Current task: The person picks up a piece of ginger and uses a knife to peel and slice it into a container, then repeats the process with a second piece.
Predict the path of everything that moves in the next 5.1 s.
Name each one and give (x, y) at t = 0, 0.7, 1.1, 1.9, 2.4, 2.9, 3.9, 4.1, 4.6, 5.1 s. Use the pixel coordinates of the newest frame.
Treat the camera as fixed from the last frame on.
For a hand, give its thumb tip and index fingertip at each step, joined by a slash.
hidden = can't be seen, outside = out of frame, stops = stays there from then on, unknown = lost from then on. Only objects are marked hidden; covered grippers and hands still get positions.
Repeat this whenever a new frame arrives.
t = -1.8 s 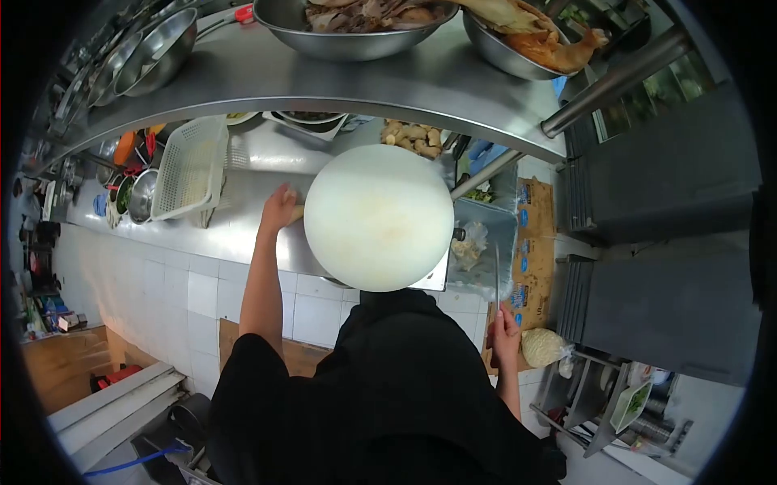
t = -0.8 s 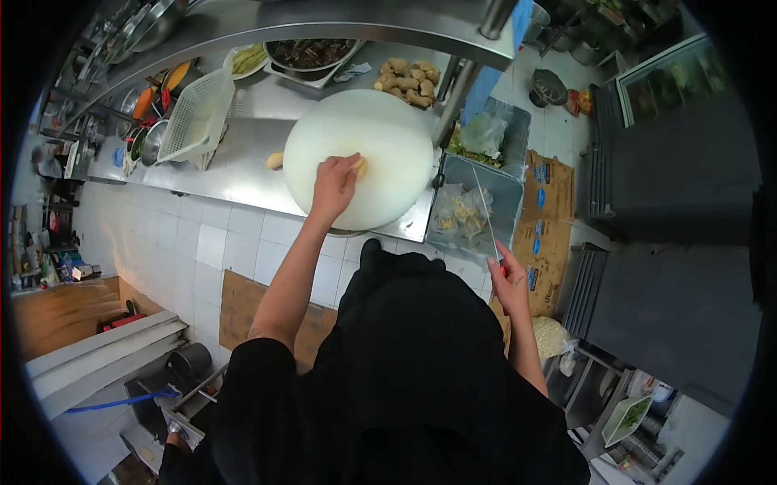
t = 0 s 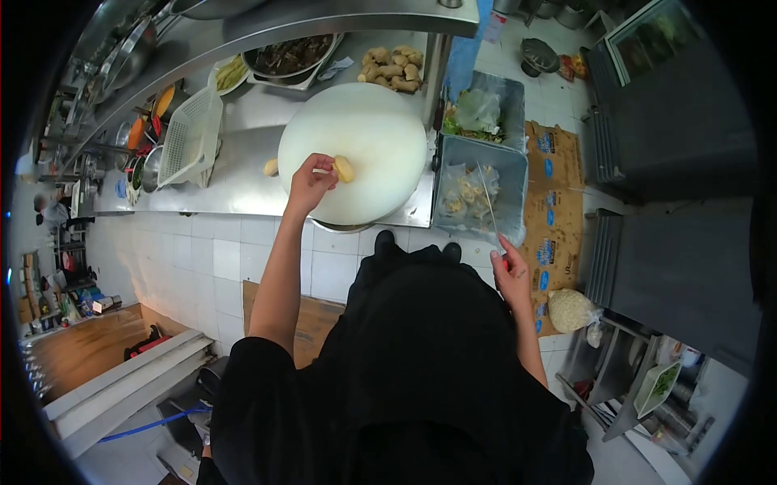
red-handled chef's knife: (490, 209) (475, 210) (476, 212) (454, 182) (411, 196) (419, 201) (498, 201) (500, 207) (490, 207) (485, 203)
small peeled ginger piece: (344, 169) (351, 165) (346, 171) (409, 168) (454, 176) (458, 179) (351, 164) (349, 166) (289, 145) (274, 157)
left hand: (334, 173)/(331, 161) (338, 165)/(345, 153) (342, 166)/(346, 158) (393, 162)/(403, 148) (432, 168)/(453, 170) (434, 174)/(451, 166) (359, 176)/(348, 148) (355, 192)/(313, 138) (296, 153)/(289, 138) (279, 142)/(278, 134)
right hand: (492, 254)/(498, 236) (486, 251)/(486, 234) (486, 253)/(487, 237) (486, 222)/(492, 205) (480, 223)/(486, 208) (495, 227)/(496, 206) (512, 228)/(518, 229) (511, 236)/(517, 236) (502, 236)/(508, 237) (492, 242)/(514, 233)

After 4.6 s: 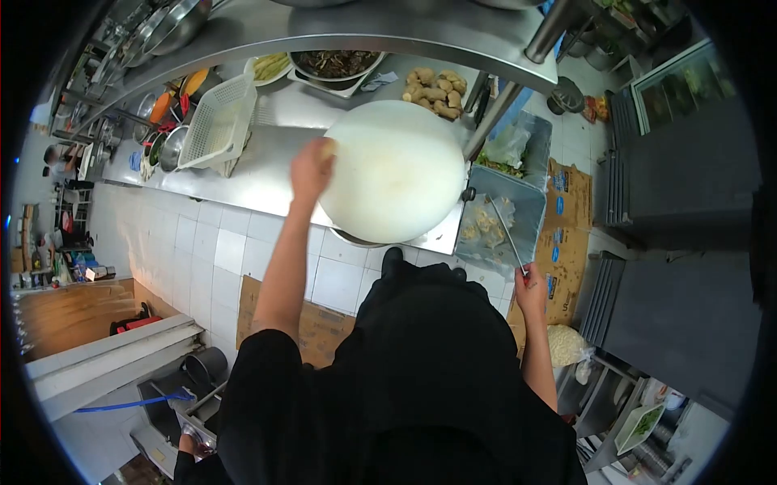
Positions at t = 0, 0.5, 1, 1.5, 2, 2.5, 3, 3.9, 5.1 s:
red-handled chef's knife: (510, 240) (508, 236) (526, 269) (518, 306) (509, 317) (498, 294) (516, 300) (530, 230) (514, 228)
small peeled ginger piece: (328, 149) (308, 158) (291, 166) stops
left hand: (333, 158)/(329, 142) (315, 143)/(316, 135) (406, 93)/(415, 82) (443, 112)/(444, 108) (432, 97)/(428, 78) (399, 96)/(393, 96) (426, 85)/(419, 76) (496, 225)/(502, 221) (497, 230)/(502, 224)
right hand: (518, 269)/(523, 271) (510, 274)/(531, 268) (526, 304)/(540, 298) (507, 336)/(517, 335) (493, 345)/(502, 346) (487, 326)/(496, 325) (503, 330)/(516, 327) (540, 258)/(548, 245) (536, 261)/(548, 251)

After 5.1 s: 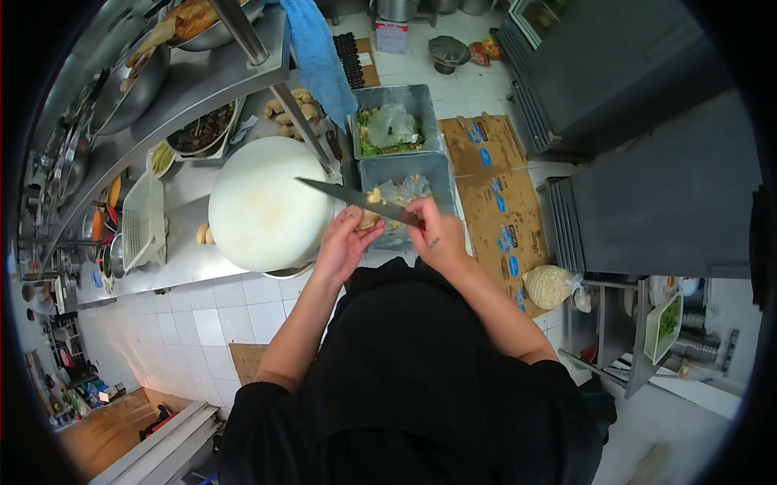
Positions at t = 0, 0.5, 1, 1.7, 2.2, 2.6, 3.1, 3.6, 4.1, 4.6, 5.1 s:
red-handled chef's knife: (368, 202) (414, 202) (425, 210) (363, 218) (353, 204) (413, 192) (406, 191) (411, 200) (362, 213) (347, 235) (394, 197)
large knobby ginger piece: (369, 213) (371, 219) (359, 201) (366, 205) (375, 204) (368, 209) (364, 218) (361, 231) (363, 207) (369, 215) (365, 218)
left hand: (356, 212)/(366, 203) (361, 221)/(366, 208) (348, 203)/(354, 190) (353, 208)/(365, 203) (359, 204)/(372, 199) (352, 204)/(365, 202) (348, 212)/(359, 211) (342, 225)/(356, 211) (352, 214)/(360, 205) (352, 215)/(362, 212) (346, 216)/(359, 208)
right hand: (411, 223)/(414, 207) (436, 229)/(438, 217) (429, 223)/(432, 207) (411, 226)/(411, 212) (403, 225)/(407, 211) (436, 221)/(440, 212) (431, 219)/(433, 209) (440, 226)/(442, 219) (412, 230)/(413, 218) (407, 242)/(402, 228) (424, 224)/(423, 216)

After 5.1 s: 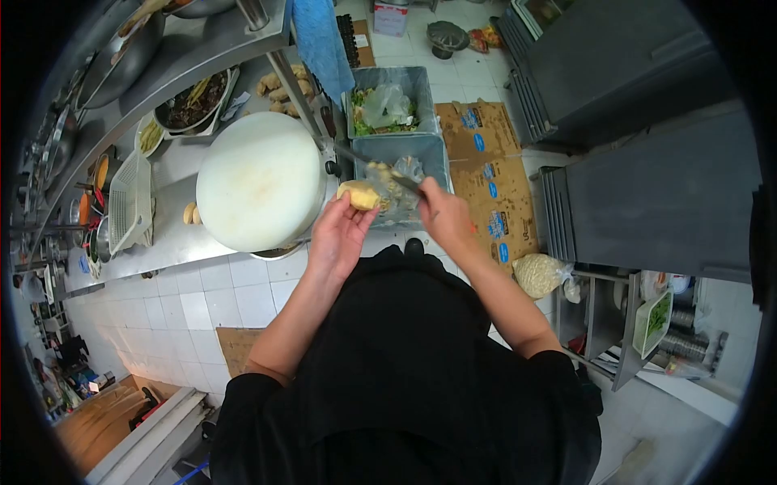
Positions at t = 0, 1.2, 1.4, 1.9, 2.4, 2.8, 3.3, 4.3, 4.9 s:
red-handled chef's knife: (391, 175) (341, 193) (380, 168) (374, 169) (351, 178) (378, 169) (344, 199) (346, 191) (367, 181)
large knobby ginger piece: (361, 195) (359, 179) (361, 186) (359, 187) (359, 200) (357, 205) (353, 186) (353, 192) (357, 200)
right hand: (421, 204)/(420, 195) (405, 200)/(410, 194) (422, 195)/(425, 186) (421, 196)/(424, 186) (416, 199)/(419, 188) (424, 201)/(427, 190) (412, 211)/(411, 198) (408, 207)/(409, 197) (417, 207)/(417, 195)

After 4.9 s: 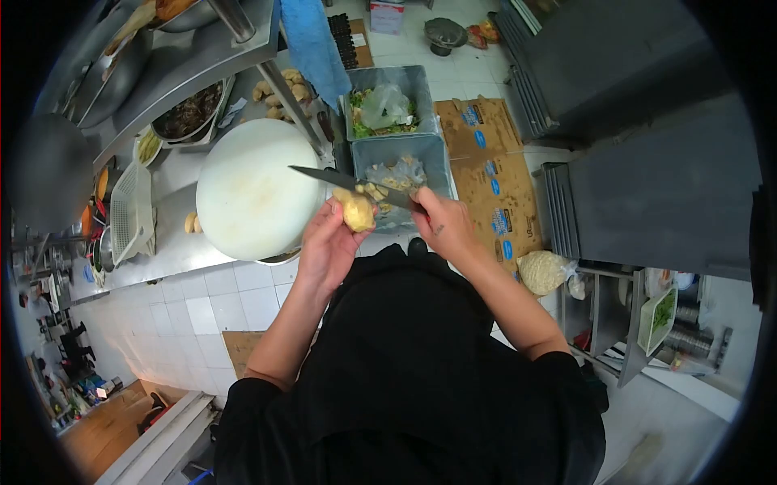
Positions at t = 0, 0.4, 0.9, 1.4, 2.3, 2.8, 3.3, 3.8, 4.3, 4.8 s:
red-handled chef's knife: (364, 189) (368, 184) (374, 183) (353, 189) (384, 168) (391, 174) (324, 221) (336, 198) (350, 179) (356, 175)
large knobby ginger piece: (354, 210) (353, 209) (353, 213) (354, 214) (358, 209) (353, 204) (351, 196) (345, 196) stops
right hand: (416, 214)/(416, 203) (414, 217)/(414, 205) (420, 214)/(421, 203) (410, 218)/(408, 207) (424, 198)/(427, 192) (429, 209)/(432, 201) (389, 224)/(387, 212) (396, 214)/(401, 204) (404, 205)/(401, 189) (407, 199)/(410, 190)

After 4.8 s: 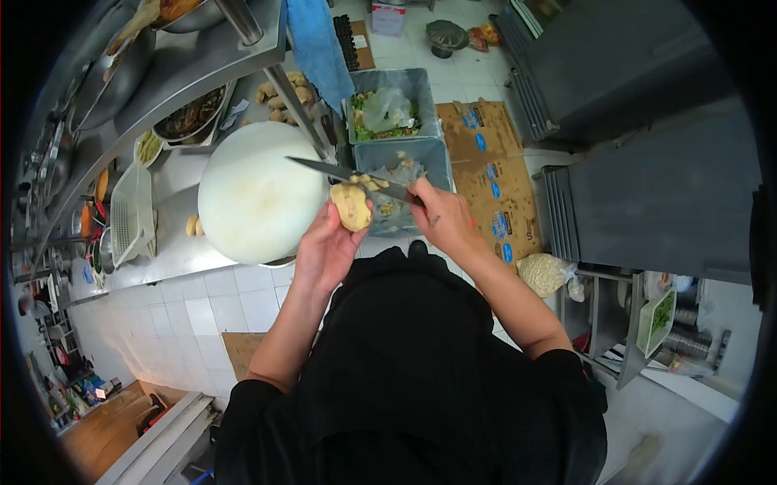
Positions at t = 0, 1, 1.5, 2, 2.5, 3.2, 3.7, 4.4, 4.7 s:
red-handled chef's knife: (362, 181) (382, 175) (327, 225) (329, 223) (335, 204) (332, 212) (323, 221) (386, 173) (369, 199)
large knobby ginger piece: (351, 206) (344, 209) (352, 201) (347, 204) (352, 204) (352, 214) (349, 222) (361, 207) (369, 208)
left hand: (336, 207)/(350, 188) (327, 209)/(346, 191) (329, 204)/(343, 196) (326, 207)/(341, 199) (330, 202)/(349, 192) (332, 217)/(346, 195) (327, 227)/(338, 201) (333, 205)/(359, 190) (346, 202)/(360, 188)
right hand: (412, 205)/(416, 196) (425, 204)/(428, 195) (397, 223)/(398, 217) (402, 218)/(402, 213) (401, 212)/(403, 203) (402, 219)/(406, 208) (399, 226)/(399, 215) (426, 207)/(431, 199) (427, 221)/(427, 208)

